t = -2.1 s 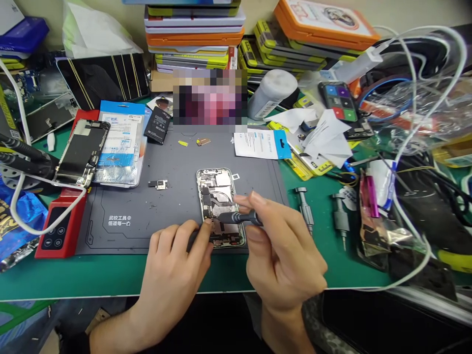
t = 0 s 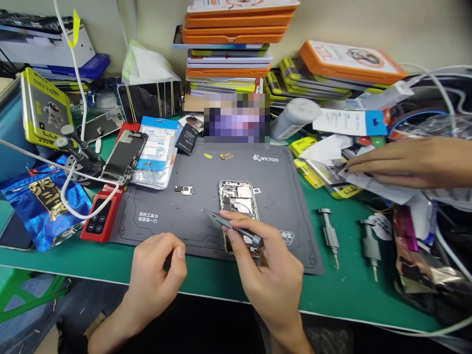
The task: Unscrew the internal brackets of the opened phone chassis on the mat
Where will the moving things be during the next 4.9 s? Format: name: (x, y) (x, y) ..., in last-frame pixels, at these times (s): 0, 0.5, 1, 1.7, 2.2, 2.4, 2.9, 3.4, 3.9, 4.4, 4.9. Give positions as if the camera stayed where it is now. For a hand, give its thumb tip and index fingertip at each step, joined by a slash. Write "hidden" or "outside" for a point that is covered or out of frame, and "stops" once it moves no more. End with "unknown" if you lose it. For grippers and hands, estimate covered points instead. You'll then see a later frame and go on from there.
gray precision screwdriver: (235, 228) (274, 230) (292, 236) (281, 237) (279, 238) (279, 237) (277, 237) (298, 237) (277, 230) (266, 226) (301, 236)
left hand: (176, 245)/(177, 266) (191, 241)/(199, 234) (238, 256)/(248, 250) (232, 261)/(246, 256) (229, 264)/(245, 258) (231, 263)/(246, 259) (235, 265)/(248, 262) (241, 267)/(246, 265) (244, 271)/(242, 280) (244, 271)/(242, 282) (244, 267)/(239, 259)
right hand: (233, 233)/(231, 222) (269, 236)/(295, 212) (278, 242)/(318, 206) (270, 244)/(297, 205) (270, 243)/(295, 206) (268, 242)/(293, 207) (267, 242)/(290, 206) (305, 236)/(328, 206) (254, 233)/(299, 218) (244, 229)/(278, 210) (289, 239)/(346, 213)

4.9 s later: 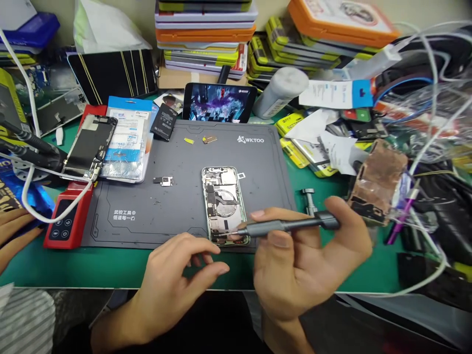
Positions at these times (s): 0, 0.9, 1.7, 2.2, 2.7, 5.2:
gray precision screwdriver: (280, 226) (271, 232) (264, 232) (265, 231) (265, 230) (278, 230)
left hand: (224, 262)/(219, 254) (217, 256)/(224, 256) (223, 264)/(229, 260) (221, 262)/(227, 259) (218, 260)/(225, 258) (167, 231)/(180, 229)
right hand: (269, 229)/(328, 199) (268, 234)/(303, 200) (270, 231)/(292, 199) (273, 232)/(292, 198) (271, 233)/(292, 199) (268, 235)/(316, 207)

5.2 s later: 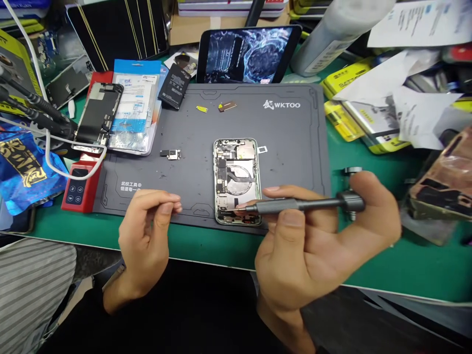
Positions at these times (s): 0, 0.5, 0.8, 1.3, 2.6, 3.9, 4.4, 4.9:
gray precision screwdriver: (291, 206) (289, 205) (296, 209) (294, 208) (291, 204) (295, 213) (324, 219) (310, 221)
left hand: (166, 201)/(178, 200) (179, 202)/(184, 199) (183, 204)/(186, 205) (187, 206)/(194, 203) (225, 223)/(215, 195) (221, 228)/(223, 218) (215, 229)/(219, 228) (221, 236)/(221, 227)
right hand: (278, 211)/(351, 179) (283, 207)/(344, 180) (286, 206)/(351, 182) (283, 209)/(357, 176) (309, 202)/(342, 168) (308, 207)/(323, 176) (335, 217)/(369, 186) (323, 217)/(347, 186)

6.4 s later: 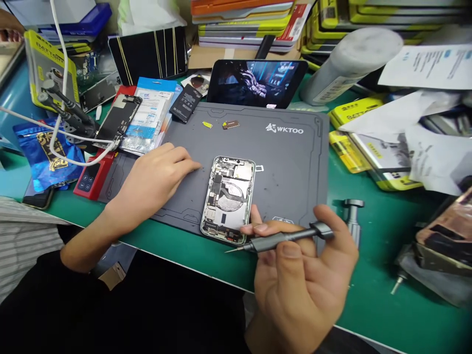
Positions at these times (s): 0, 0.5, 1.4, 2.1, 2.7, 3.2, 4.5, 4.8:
gray precision screwdriver: (279, 239) (287, 245) (291, 246) (276, 234) (254, 228) (251, 225) (256, 227) (255, 226)
left hand: (185, 166)/(194, 167) (183, 172)/(187, 166) (198, 164)/(196, 169) (204, 233)/(203, 234) (200, 231)/(207, 229) (203, 232)/(206, 232) (203, 237)/(209, 234) (200, 234)/(210, 233)
right hand: (286, 240)/(319, 212) (298, 242)/(328, 216) (302, 241)/(334, 215) (275, 235)/(328, 208) (245, 230)/(298, 207) (242, 226)/(289, 202) (247, 229)/(290, 204) (247, 227)/(290, 203)

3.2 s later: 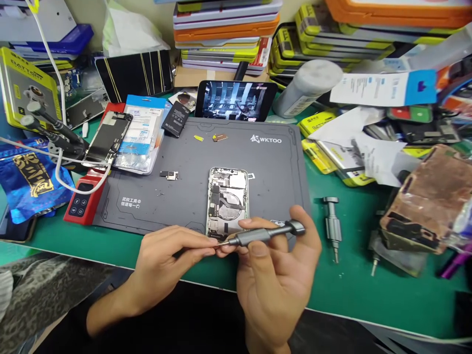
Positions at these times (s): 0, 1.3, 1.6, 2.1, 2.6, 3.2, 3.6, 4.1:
right hand: (251, 237)/(290, 210) (256, 239)/(290, 211) (255, 237)/(290, 210) (257, 238)/(296, 211) (262, 239)/(298, 209) (264, 240)/(301, 210) (258, 240)/(296, 209) (261, 238)/(295, 208)

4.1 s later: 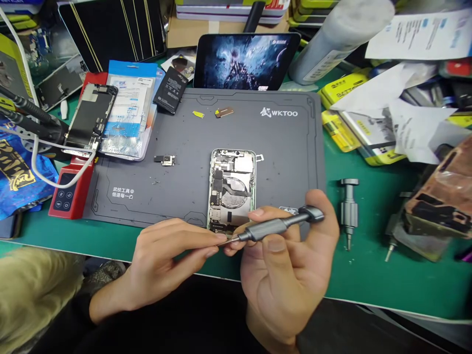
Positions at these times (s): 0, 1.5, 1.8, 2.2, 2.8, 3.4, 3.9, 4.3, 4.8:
right hand: (269, 230)/(313, 194) (267, 229)/(301, 192) stops

